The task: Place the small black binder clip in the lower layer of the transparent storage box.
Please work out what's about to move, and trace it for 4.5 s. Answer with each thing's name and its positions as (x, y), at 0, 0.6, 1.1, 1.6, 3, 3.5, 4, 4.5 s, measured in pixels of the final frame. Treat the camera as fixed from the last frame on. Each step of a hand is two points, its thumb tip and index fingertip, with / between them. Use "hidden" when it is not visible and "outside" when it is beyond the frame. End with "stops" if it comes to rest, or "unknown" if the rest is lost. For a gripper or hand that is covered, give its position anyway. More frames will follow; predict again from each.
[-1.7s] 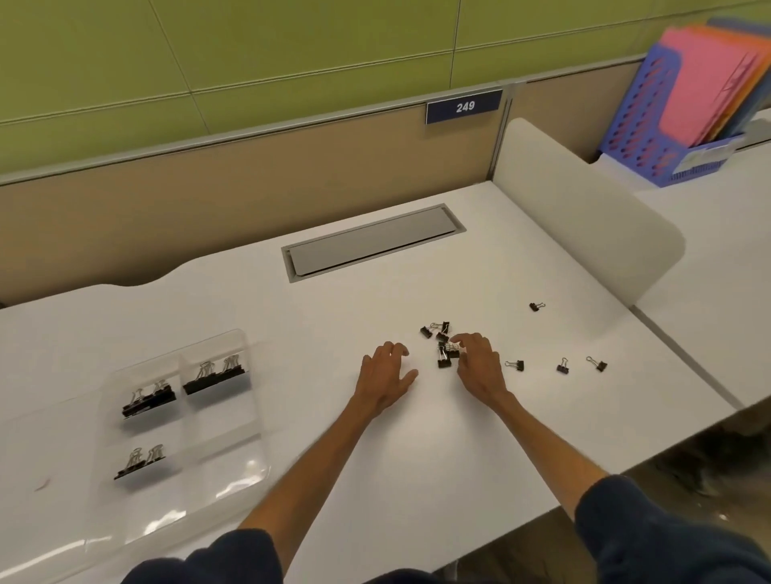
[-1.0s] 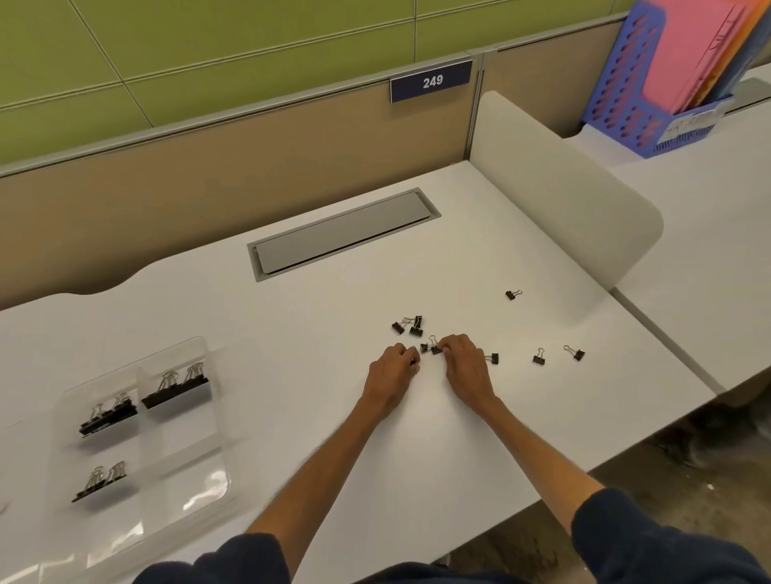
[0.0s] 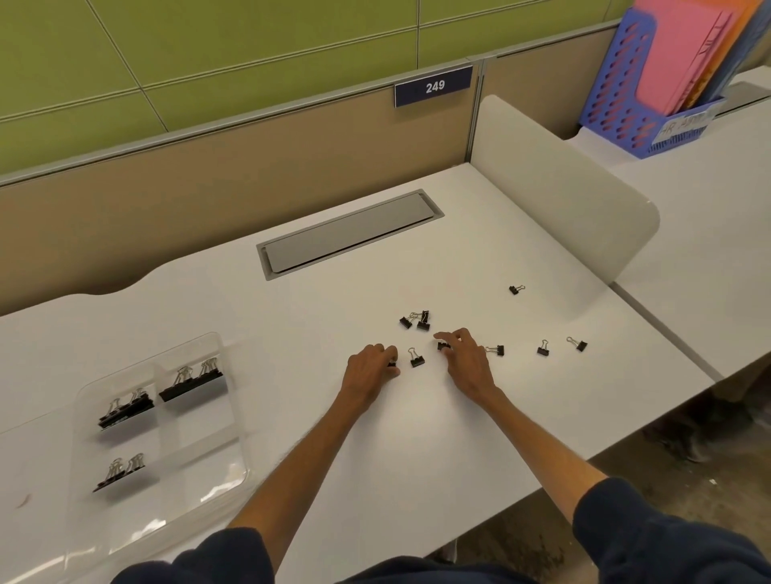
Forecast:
small black binder clip: (393, 362) (341, 350) (251, 369) (190, 426) hidden (190, 439) stops
small black binder clip: (443, 346) (375, 339) (280, 360) (208, 402) (200, 435) stops
left hand: (395, 365)/(391, 358) (343, 358)/(340, 351) (254, 375)/(247, 370) (191, 427)/(181, 424) (173, 412)/(174, 429) (247, 379)/(243, 369) (332, 361)/(320, 352) (412, 363)/(398, 341)
right hand: (451, 350)/(438, 338) (379, 346)/(367, 340) (282, 366)/(275, 360) (207, 412)/(205, 403) (230, 392)/(215, 402) (299, 351)/(284, 352) (389, 329)/(384, 320) (431, 336)/(431, 314)

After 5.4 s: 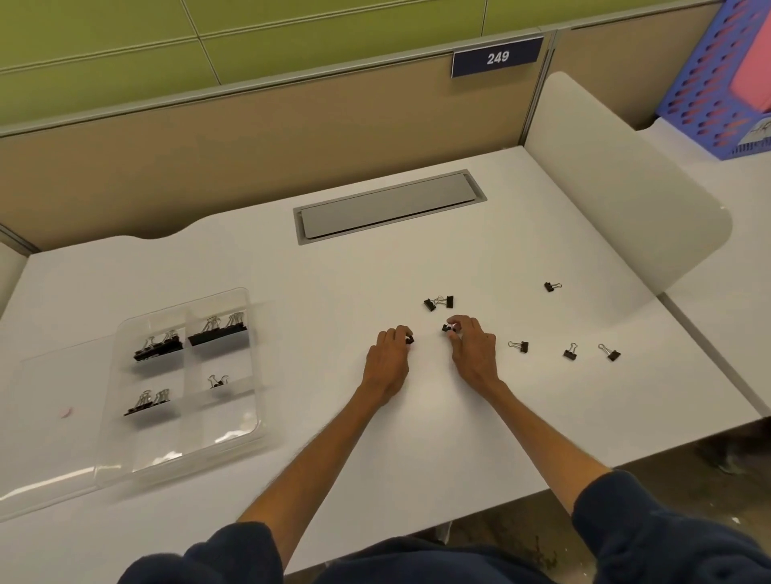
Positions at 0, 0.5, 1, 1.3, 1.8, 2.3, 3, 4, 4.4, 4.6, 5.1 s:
small black binder clip: (408, 340) (332, 325) (226, 350) (205, 367) (217, 381) (217, 381) (217, 381) (217, 381) (217, 381) (217, 381) hidden
small black binder clip: (448, 328) (365, 315) (249, 339) (223, 359) (231, 376) stops
small black binder clip: (430, 305) (430, 305) (430, 305) (430, 305) (430, 305) (430, 305) (430, 305) (423, 317) (390, 311) (361, 310) (274, 311)
small black binder clip: (448, 301) (448, 301) (448, 301) (448, 301) (448, 301) (448, 301) (448, 301) (455, 306) (420, 308) (396, 308) (301, 315)
left hand: (400, 346)/(408, 336) (326, 332)/(331, 323) (215, 360)/(210, 340) (194, 375)/(184, 352) (189, 380)/(188, 358) (264, 351)/(266, 344) (388, 323)/(376, 330) (408, 319)/(418, 313) (384, 316)/(384, 309) (357, 315)/(356, 310) (261, 326)/(268, 313)
right hand: (455, 334)/(448, 325) (372, 319)/(360, 314) (247, 343)/(240, 333) (217, 365)/(214, 346) (228, 361)/(223, 348) (312, 332)/(302, 323) (451, 323)/(448, 311) (456, 313)/(452, 307) (420, 309)/(416, 306) (391, 311)/(390, 311) (293, 321)/(289, 314)

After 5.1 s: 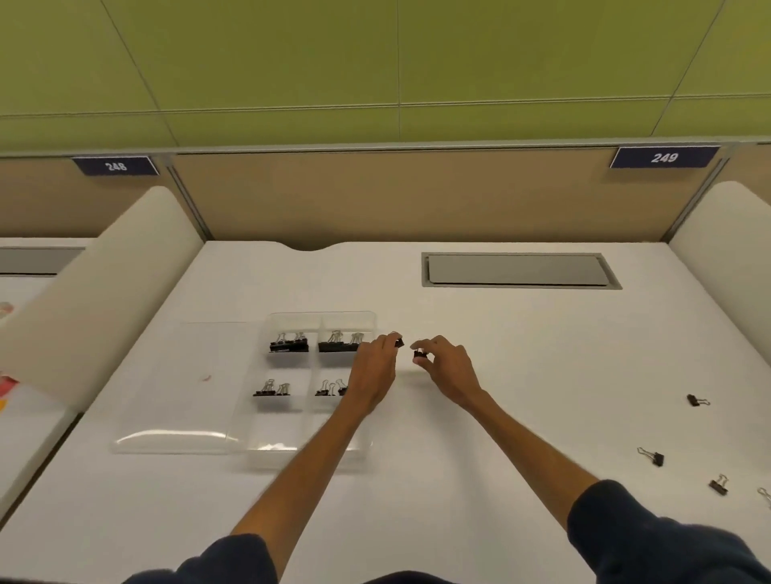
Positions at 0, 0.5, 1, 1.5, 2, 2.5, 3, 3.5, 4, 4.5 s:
small black binder clip: (399, 342) (328, 366) (324, 379) stops
small black binder clip: (420, 353) (354, 360) (345, 377) stops
small black binder clip: (655, 458) (655, 458) (655, 458) (655, 458) (655, 458) (655, 458) (655, 457) (662, 466) (633, 454) (501, 390)
small black binder clip: (718, 485) (718, 485) (718, 485) (718, 485) (718, 485) (718, 485) (718, 485) (700, 484) (663, 468) (530, 388)
left hand: (388, 352)/(397, 342) (319, 368)/(323, 350) (307, 365)/(318, 348) (370, 360)/(372, 353) (468, 382)/(464, 375) (584, 425)/(572, 412) (675, 478)/(656, 450) (654, 466)/(673, 463) (614, 451)/(637, 451) (470, 403)/(495, 391)
right hand: (416, 356)/(413, 349) (350, 368)/(351, 342) (349, 368)/(340, 348) (410, 358)/(403, 348) (519, 397)/(519, 380) (648, 456)/(647, 439) (710, 504)/(717, 484) (723, 511)/(704, 481) (686, 502)/(665, 466) (548, 409)/(527, 387)

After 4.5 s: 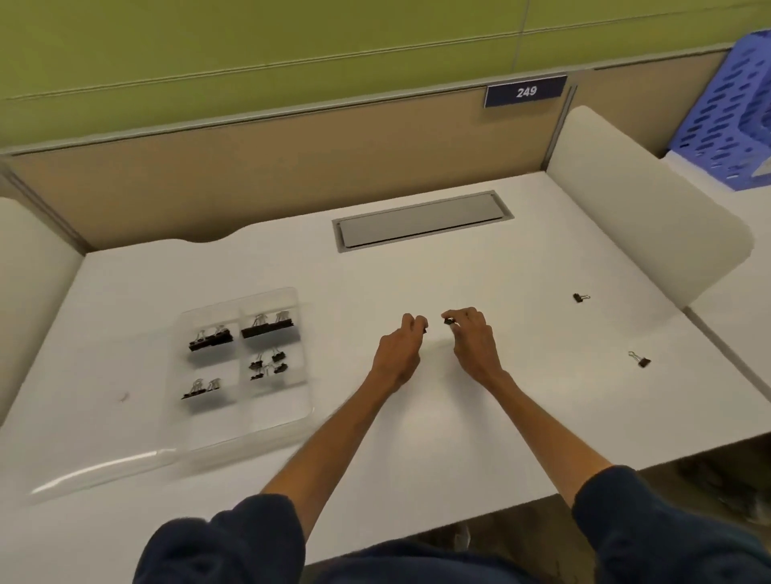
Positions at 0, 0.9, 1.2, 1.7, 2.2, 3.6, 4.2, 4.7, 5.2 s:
small black binder clip: (424, 329) (200, 388) (185, 407) hidden hidden hidden hidden hidden hidden
small black binder clip: (449, 320) (229, 366) (199, 393) (211, 416) stops
small black binder clip: (641, 360) (641, 360) (641, 360) (641, 360) (641, 360) (641, 360) (641, 360) (630, 336) (623, 331)
small black binder clip: (579, 297) (579, 297) (579, 297) (579, 297) (579, 297) (579, 297) (579, 297) (581, 299) (579, 314)
left hand: (398, 347)/(418, 330) (176, 404)/(177, 376) (170, 417)/(161, 395) (176, 426)/(170, 394) (206, 399)/(205, 387) (498, 344)/(495, 330) (553, 321)/(565, 298) (559, 296)/(589, 284) (577, 312)/(576, 312)
right hand: (466, 334)/(446, 320) (239, 372)/(220, 364) (199, 402)/(180, 393) (198, 415)/(183, 397) (251, 377)/(245, 371) (574, 359)/(581, 346) (642, 371)/(647, 356) (623, 335)/(624, 329) (627, 342)/(620, 331)

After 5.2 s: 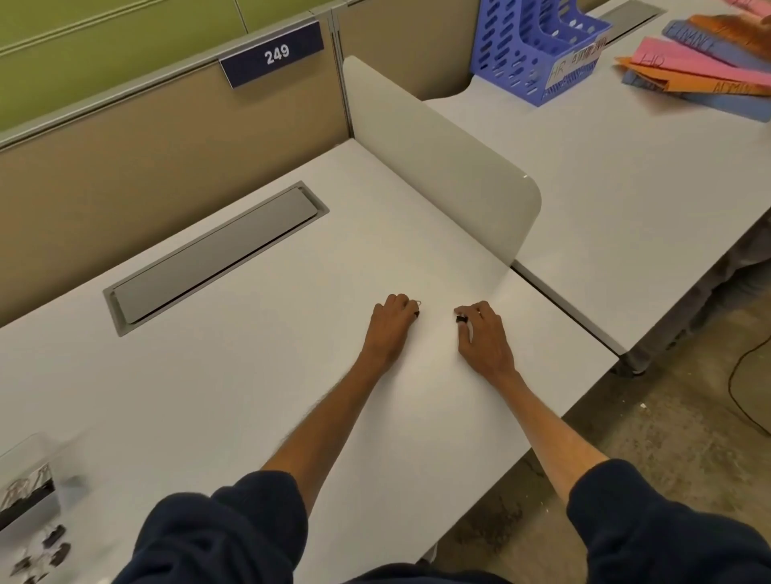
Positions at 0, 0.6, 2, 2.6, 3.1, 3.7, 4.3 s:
small black binder clip: (461, 317) (442, 332) (182, 443) (10, 567) outside outside outside
small black binder clip: (417, 311) (404, 335) (126, 470) outside outside outside hidden
left hand: (410, 314)/(412, 312) (381, 373)/(395, 357) (121, 507)/(127, 483) outside outside outside outside
right hand: (467, 327)/(459, 317) (451, 341)/(444, 336) (186, 455)/(169, 452) outside outside outside outside

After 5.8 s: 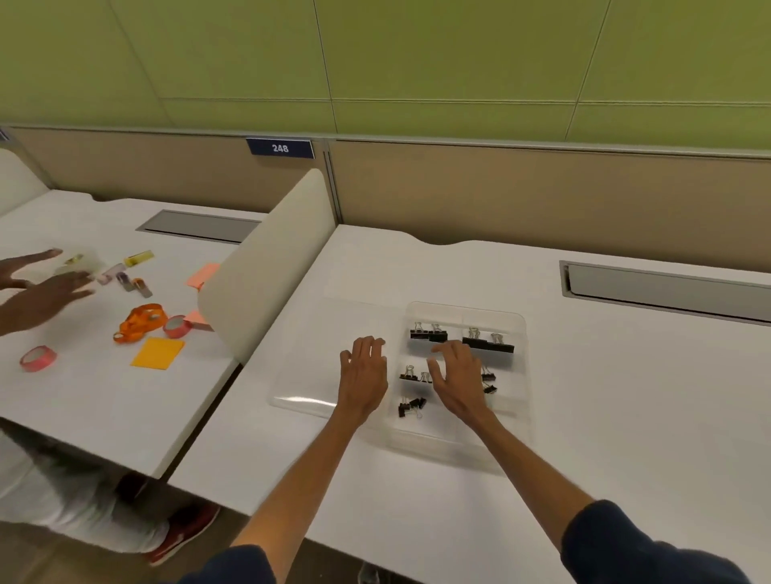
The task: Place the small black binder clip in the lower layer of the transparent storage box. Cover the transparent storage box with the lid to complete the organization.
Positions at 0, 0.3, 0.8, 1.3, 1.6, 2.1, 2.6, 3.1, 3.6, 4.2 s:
transparent plastic lid: (335, 355) (335, 355) (335, 355) (340, 355) (335, 349) (333, 312) (364, 304) (385, 305) (416, 313) (456, 370)
left hand: (377, 362)/(380, 347) (350, 357)/(352, 343) (326, 358)/(284, 343) (326, 359)/(284, 353) (318, 341)/(297, 343) (313, 290)/(321, 292) (350, 284)/(365, 279) (351, 341)/(354, 362) (348, 341)/(355, 362) (379, 389)/(386, 390)
right hand: (434, 360)/(434, 353) (402, 348)/(404, 340) (363, 353)/(364, 344) (343, 373)/(365, 351) (350, 358)/(362, 342) (345, 310)/(355, 302) (346, 274)/(358, 281) (422, 284)/(422, 277) (486, 319)/(491, 335) (539, 403)/(526, 420)

